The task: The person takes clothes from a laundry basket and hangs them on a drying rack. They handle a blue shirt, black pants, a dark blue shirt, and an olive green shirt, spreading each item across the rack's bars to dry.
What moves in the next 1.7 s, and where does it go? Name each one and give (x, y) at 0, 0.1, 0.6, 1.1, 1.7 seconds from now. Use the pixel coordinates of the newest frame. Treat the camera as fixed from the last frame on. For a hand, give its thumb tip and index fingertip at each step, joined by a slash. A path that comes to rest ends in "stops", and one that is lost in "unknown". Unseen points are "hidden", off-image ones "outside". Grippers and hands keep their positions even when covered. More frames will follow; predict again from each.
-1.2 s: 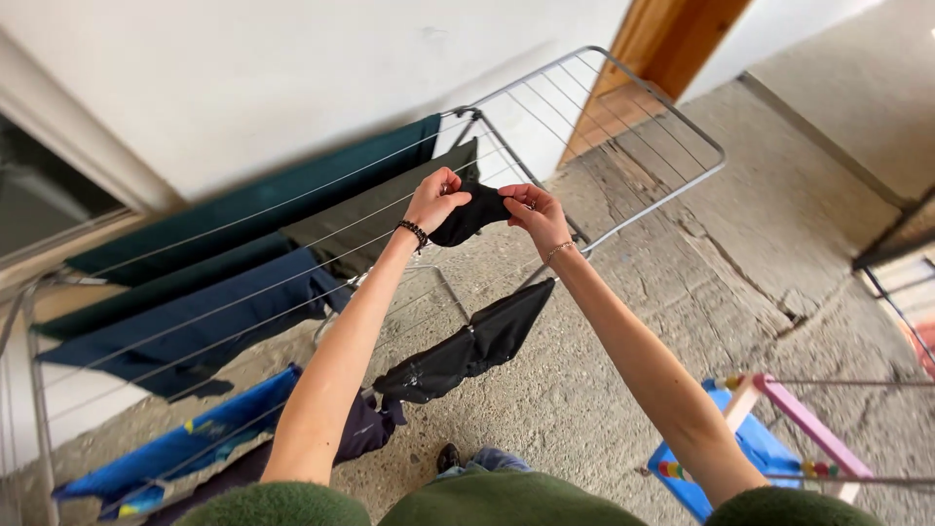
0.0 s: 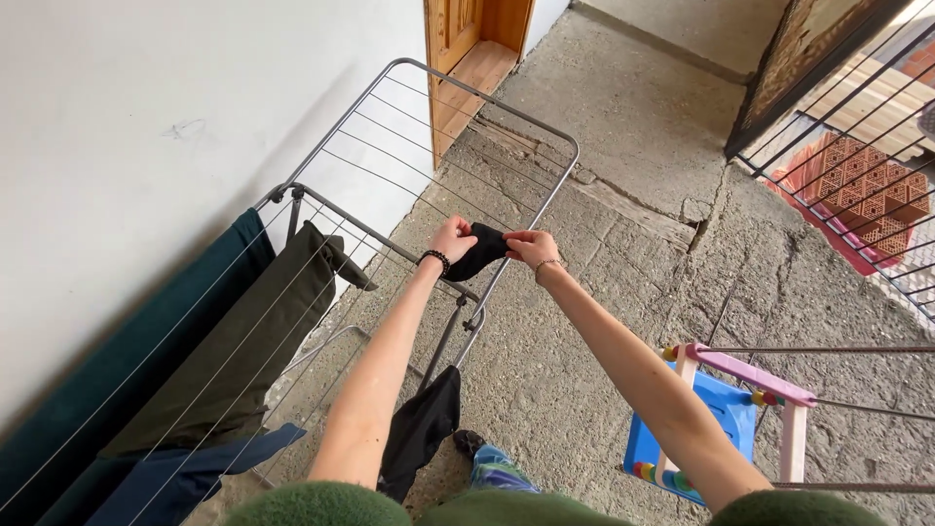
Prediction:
left hand: (477, 239)/(471, 232) (478, 243)/(472, 233) (471, 257)/(473, 229) (473, 258)/(478, 239) (468, 262)/(477, 252)
right hand: (508, 241)/(505, 233) (507, 241)/(506, 234) (504, 245)/(503, 239) (508, 256)/(507, 249) (492, 272)/(491, 263)

